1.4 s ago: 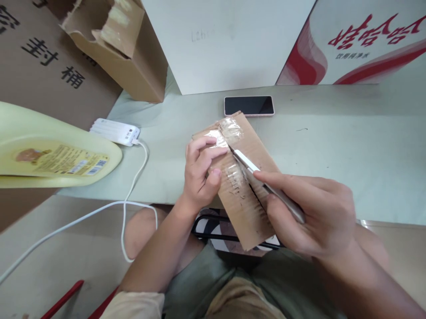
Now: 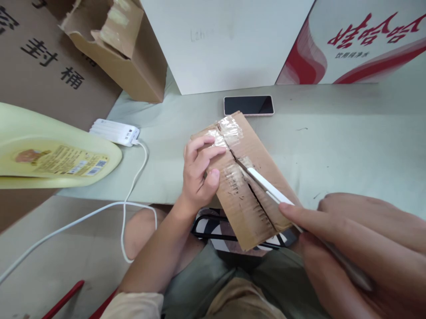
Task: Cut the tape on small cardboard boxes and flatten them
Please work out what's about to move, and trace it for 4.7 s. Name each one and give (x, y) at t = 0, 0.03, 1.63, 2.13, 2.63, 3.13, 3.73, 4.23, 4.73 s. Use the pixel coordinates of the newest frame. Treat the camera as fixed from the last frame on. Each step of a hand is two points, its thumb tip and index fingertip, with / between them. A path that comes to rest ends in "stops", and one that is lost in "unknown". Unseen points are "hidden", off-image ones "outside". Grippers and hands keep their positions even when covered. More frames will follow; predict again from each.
small taped cardboard box: (245, 179) (245, 179) (246, 179) (248, 180) (250, 182) (249, 182) (249, 182) (247, 178) (252, 171)
white utility knife: (293, 211) (296, 213) (322, 219) (315, 221) (347, 112) (292, 148) (290, 148) (285, 152) (285, 152)
right hand: (305, 223)/(277, 220) (308, 222)/(280, 219) (338, 231)/(300, 229) (335, 240)/(296, 236) (360, 151)/(352, 127) (315, 145)/(307, 154) (310, 150)/(307, 152) (301, 153)/(298, 144) (282, 212)/(275, 170)

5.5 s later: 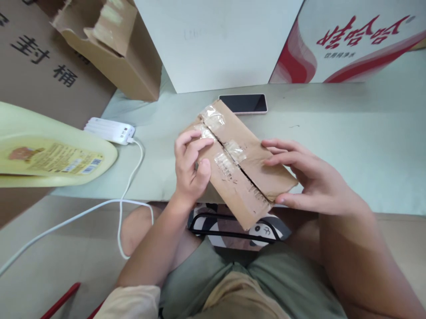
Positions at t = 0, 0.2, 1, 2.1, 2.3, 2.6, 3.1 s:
small taped cardboard box: (238, 165) (236, 161) (248, 145) (234, 145) (216, 150) (218, 150) (225, 139)
left hand: (206, 160)/(214, 144) (205, 160)/(212, 143) (212, 166)/(221, 141) (207, 154)/(196, 153) (171, 137)/(178, 143) (183, 143)/(174, 152) (160, 135)/(176, 142)
right hand: (269, 202)/(262, 168) (271, 195)/(268, 171) (280, 172)/(266, 163) (287, 219)/(264, 160) (286, 147)/(277, 137) (271, 154)/(257, 158) (262, 167)/(267, 147)

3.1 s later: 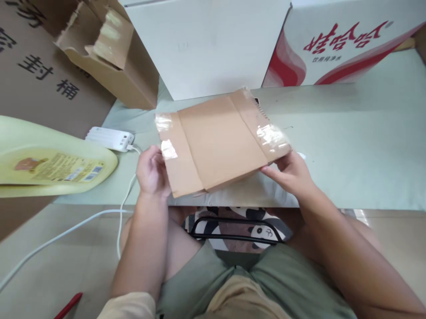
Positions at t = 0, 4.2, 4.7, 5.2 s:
small taped cardboard box: (220, 144) (262, 218) (228, 175) (220, 160)
left hand: (157, 142)/(173, 148) (222, 188)/(224, 169) (188, 155)/(189, 166) unknown
right hand: (257, 169)/(261, 149) (282, 151)/(281, 155) (300, 133)/(294, 133) (264, 160)/(268, 152)

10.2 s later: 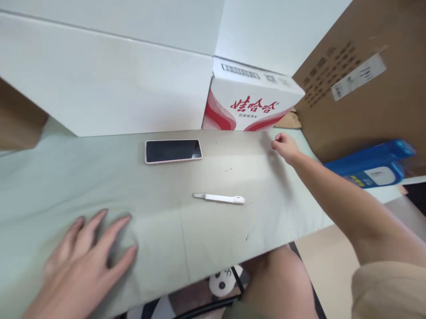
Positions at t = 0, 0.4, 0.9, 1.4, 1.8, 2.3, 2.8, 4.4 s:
small cardboard box with torn flaps: (19, 115) (19, 115) outside (42, 159) (148, 226) (138, 238) (149, 223) (157, 191)
right hand: (270, 144)/(274, 141) (157, 164)/(165, 160) outside outside (215, 289)/(208, 307) (216, 309)/(194, 307) (180, 236)/(203, 189) (162, 297)/(139, 261)

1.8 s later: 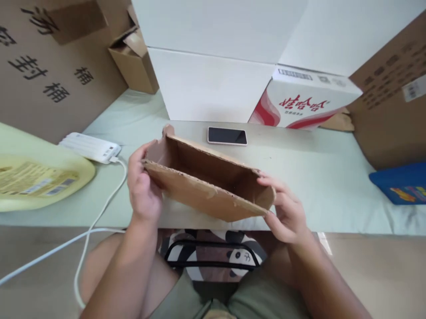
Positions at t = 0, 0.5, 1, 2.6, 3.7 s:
small cardboard box with torn flaps: (206, 180) (203, 184) (207, 179) (215, 159) (205, 197)
left hand: (139, 176)/(148, 145) (162, 184)/(154, 176) (156, 176)/(157, 176) unknown
right hand: (263, 210)/(261, 209) (268, 209)/(260, 195) (243, 175)/(263, 147) (237, 195)/(227, 174) (233, 211)/(222, 212)

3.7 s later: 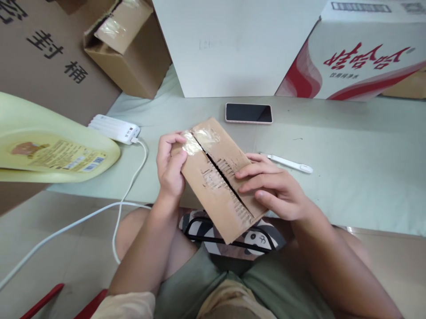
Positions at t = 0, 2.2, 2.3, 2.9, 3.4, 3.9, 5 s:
white utility knife: (290, 163) (290, 163) (290, 163) (290, 163) (290, 163) (290, 163) (321, 126)
small cardboard box with torn flaps: (221, 179) (238, 144) (236, 144) (243, 151) (240, 154) (242, 155) (244, 156)
right hand: (252, 196)/(240, 196) (264, 164)/(264, 135) (261, 164)/(258, 140) (256, 167)/(249, 150) (256, 168)/(248, 152) (259, 168)/(247, 153) (323, 132)/(311, 136)

